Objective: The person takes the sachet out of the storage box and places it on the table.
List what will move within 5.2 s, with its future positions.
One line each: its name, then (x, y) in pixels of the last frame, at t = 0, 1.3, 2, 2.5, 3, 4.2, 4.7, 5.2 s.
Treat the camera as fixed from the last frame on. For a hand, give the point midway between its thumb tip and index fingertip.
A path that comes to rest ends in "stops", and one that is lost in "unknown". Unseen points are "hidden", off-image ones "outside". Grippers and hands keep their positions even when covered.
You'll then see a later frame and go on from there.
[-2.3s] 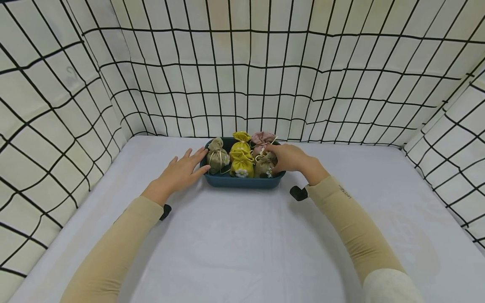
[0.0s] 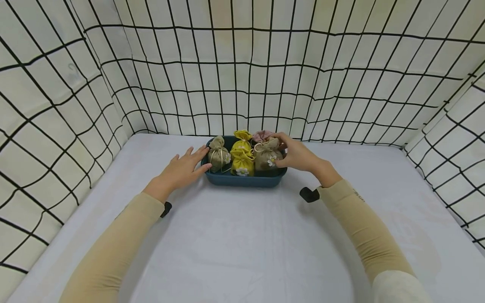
beige sachet with white flower: (268, 156) (279, 152) (290, 151) (298, 152) (309, 152) (327, 150) (333, 149) (336, 150)
right hand: (263, 149) (276, 146) (286, 145) (294, 148) (305, 148) (324, 145) (328, 145) (332, 145)

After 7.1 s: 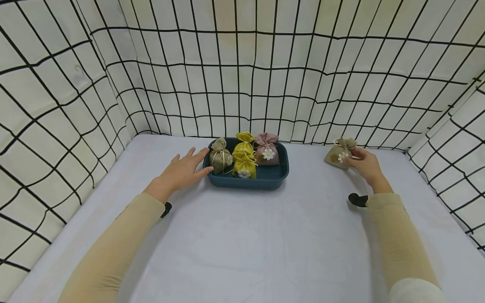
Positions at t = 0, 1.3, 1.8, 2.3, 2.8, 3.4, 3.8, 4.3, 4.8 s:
right hand: (337, 153) (343, 149) (332, 150) (318, 155) (297, 161) (273, 163) (265, 159) (252, 158) (246, 158)

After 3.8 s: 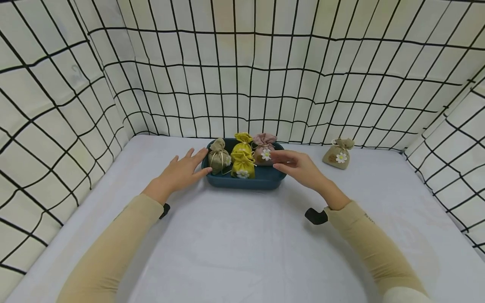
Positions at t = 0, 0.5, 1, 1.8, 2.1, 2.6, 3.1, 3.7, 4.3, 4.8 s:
yellow sachet with white flower: (242, 166) (242, 166) (242, 166) (242, 166) (242, 165) (243, 164) (243, 164) (242, 162) (246, 158) (253, 154)
right hand: (263, 160) (251, 158) (245, 159) (240, 164) (239, 166) (238, 167) (238, 164) (239, 160) (241, 156) (248, 152)

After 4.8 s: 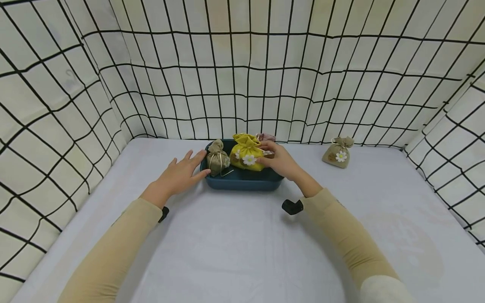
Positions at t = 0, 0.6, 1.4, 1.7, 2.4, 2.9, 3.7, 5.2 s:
yellow sachet with white flower: (252, 155) (256, 156) (270, 158) (274, 160) (289, 159) (299, 159) (309, 159) (337, 157)
right hand: (247, 153) (252, 154) (267, 157) (273, 158) (286, 157) (297, 159) (306, 160) (334, 156)

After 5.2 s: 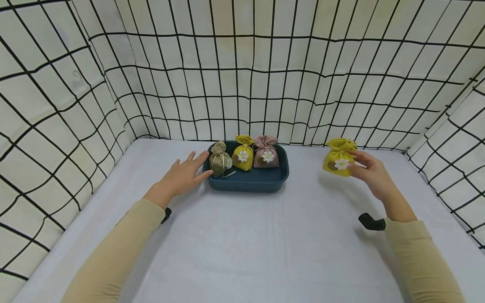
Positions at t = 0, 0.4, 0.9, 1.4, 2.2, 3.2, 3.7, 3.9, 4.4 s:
yellow sachet with white flower: (339, 159) (347, 158) (357, 157) (367, 157) (372, 163) stops
right hand: (337, 158) (344, 157) (353, 156) (361, 155) (367, 160) stops

